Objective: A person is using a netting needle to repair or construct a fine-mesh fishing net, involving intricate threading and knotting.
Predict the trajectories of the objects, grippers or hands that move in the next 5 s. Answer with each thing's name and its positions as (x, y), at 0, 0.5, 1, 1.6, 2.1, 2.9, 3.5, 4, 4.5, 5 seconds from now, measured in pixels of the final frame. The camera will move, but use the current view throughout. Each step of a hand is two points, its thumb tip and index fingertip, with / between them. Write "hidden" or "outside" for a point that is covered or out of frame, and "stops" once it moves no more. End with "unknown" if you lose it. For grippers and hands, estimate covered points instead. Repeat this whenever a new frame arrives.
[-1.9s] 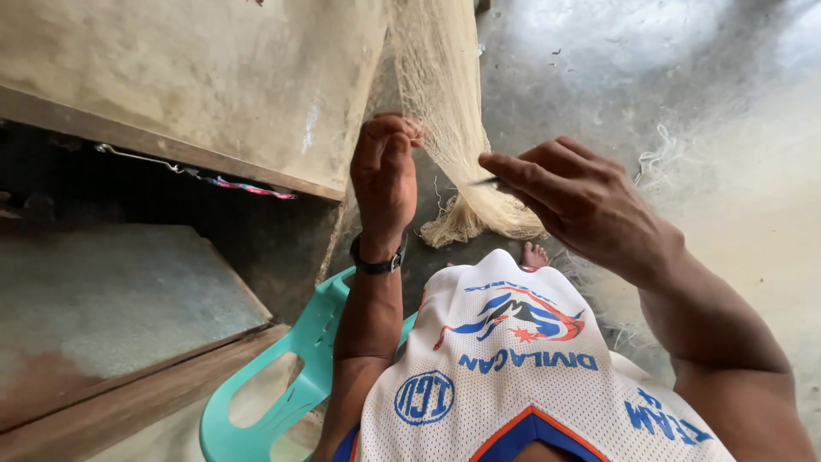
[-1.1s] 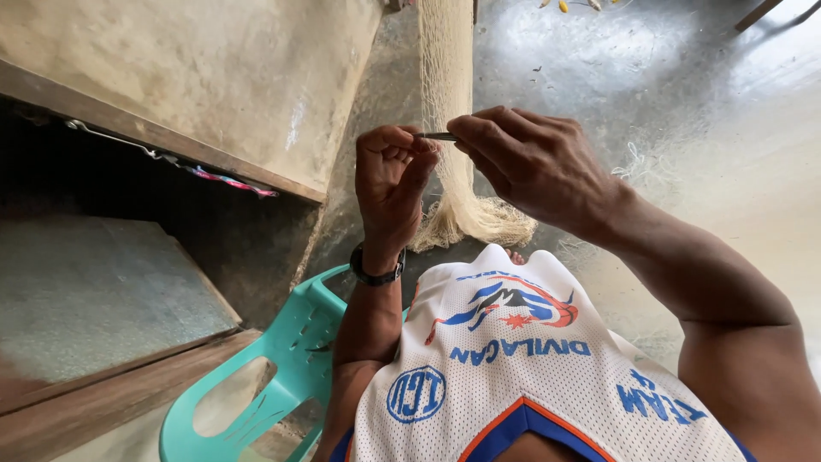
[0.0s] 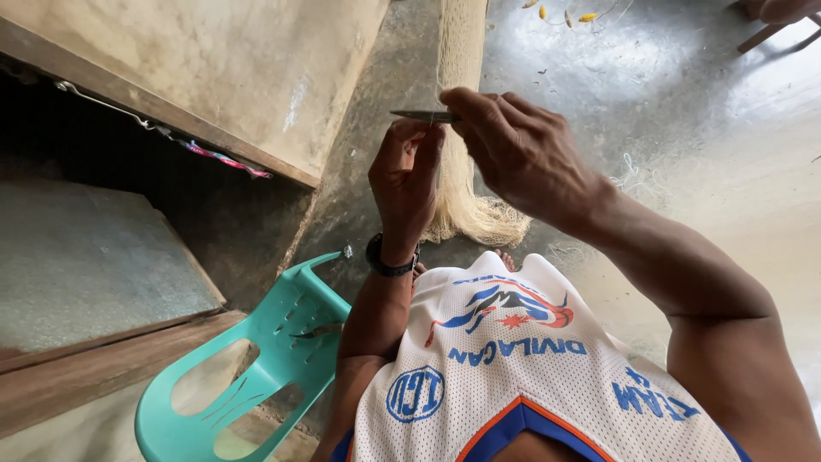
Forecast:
gray netting needle: (434, 117) (439, 203) (483, 151) (482, 144) (497, 162) (475, 132) (497, 150) (504, 136) (516, 78) (531, 65)
cream fine-mesh fishing net: (458, 90) (462, 99) (473, 91) (488, 76) (529, 90) (499, 109) (494, 109) (486, 151) (459, 148) (456, 152)
left hand: (436, 133)/(437, 128) (441, 134)/(426, 118) (437, 122)/(431, 106) (436, 126)/(435, 115) (465, 133)/(463, 124) (429, 150)/(432, 143) (439, 134)/(439, 133) (379, 182)/(380, 186) (315, 202)/(321, 204) (297, 211)/(303, 214)
right hand: (456, 124)/(442, 103) (431, 243)/(447, 227) (480, 166)/(478, 140) (465, 141)/(459, 136) (461, 169)/(456, 158) (445, 140)/(437, 145) (464, 151)/(450, 147) (483, 135)/(478, 123) (495, 79)/(485, 78) (508, 66)/(499, 69)

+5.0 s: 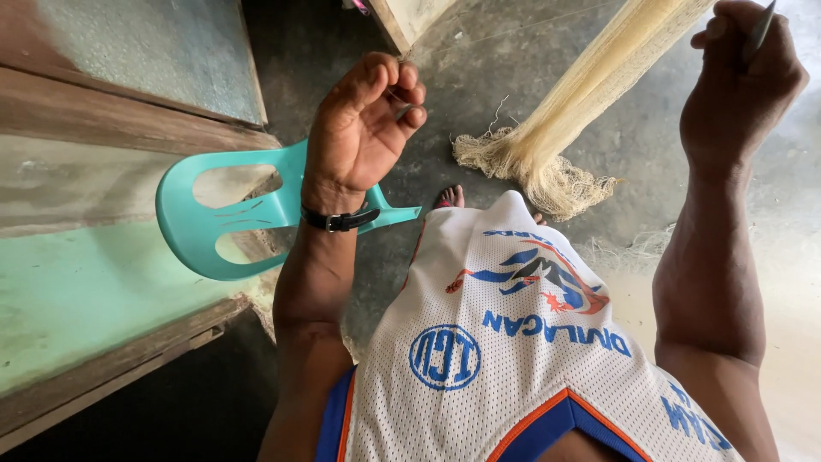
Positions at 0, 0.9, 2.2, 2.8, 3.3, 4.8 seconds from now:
gray netting needle: (758, 36) (574, 200) (316, 321) (561, 167) (630, 124) (679, 38)
cream fine-mesh fishing net: (584, 100) (692, 98) (707, 98) (730, 109) (742, 76) (705, 98)
left hand: (384, 75)/(388, 81) (460, 50)/(454, 59) outside outside outside (632, 23)/(623, 32)
right hand: (727, 21)/(714, 19) (593, 166)/(579, 136) (382, 260)/(307, 171) (295, 281)/(254, 236) (626, 157)/(650, 115) (694, 39)/(728, 25)

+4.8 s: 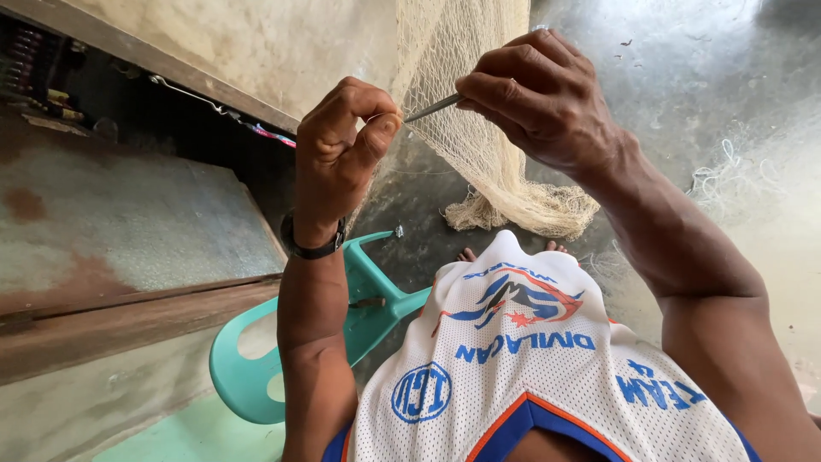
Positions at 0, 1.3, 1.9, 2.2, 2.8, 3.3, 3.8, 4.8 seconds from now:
gray netting needle: (443, 104) (445, 108) (489, 128) (522, 134) (523, 156) (511, 145) (516, 140) (422, 141)
cream fine-mesh fishing net: (472, 131) (459, 136) (463, 73) (476, 79) (448, 135) (437, 135) (474, 99) (434, 99)
left hand: (390, 117)/(394, 122) (385, 127)/(392, 130) (405, 128)/(413, 129) (425, 114)/(430, 113) (432, 131)/(433, 130) (419, 141)/(419, 138) (426, 142)/(432, 134) (390, 161)/(394, 161)
right hand: (454, 99)/(462, 84) (457, 98)/(463, 88) (431, 131)/(434, 126) (460, 126)/(467, 121) (469, 142)/(476, 143) (455, 149)/(462, 148) (493, 175)/(490, 114) (426, 128)/(425, 116)

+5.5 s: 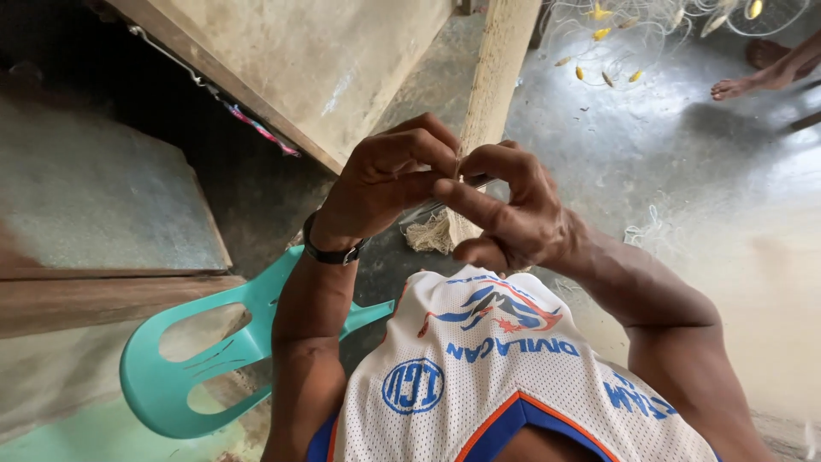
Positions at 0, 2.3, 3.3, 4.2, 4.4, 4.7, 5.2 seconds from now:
gray netting needle: (477, 181) hidden hidden hidden hidden hidden (509, 117)
cream fine-mesh fishing net: (484, 115) (464, 201) (486, 174) (489, 118) (506, 95) (490, 88) (472, 102)
left hand: (453, 183)/(465, 178) (490, 136)/(489, 137) (488, 146)/(488, 160) (464, 138)/(463, 139) (468, 127)/(469, 122) (443, 118)/(448, 116) (450, 104)/(446, 107)

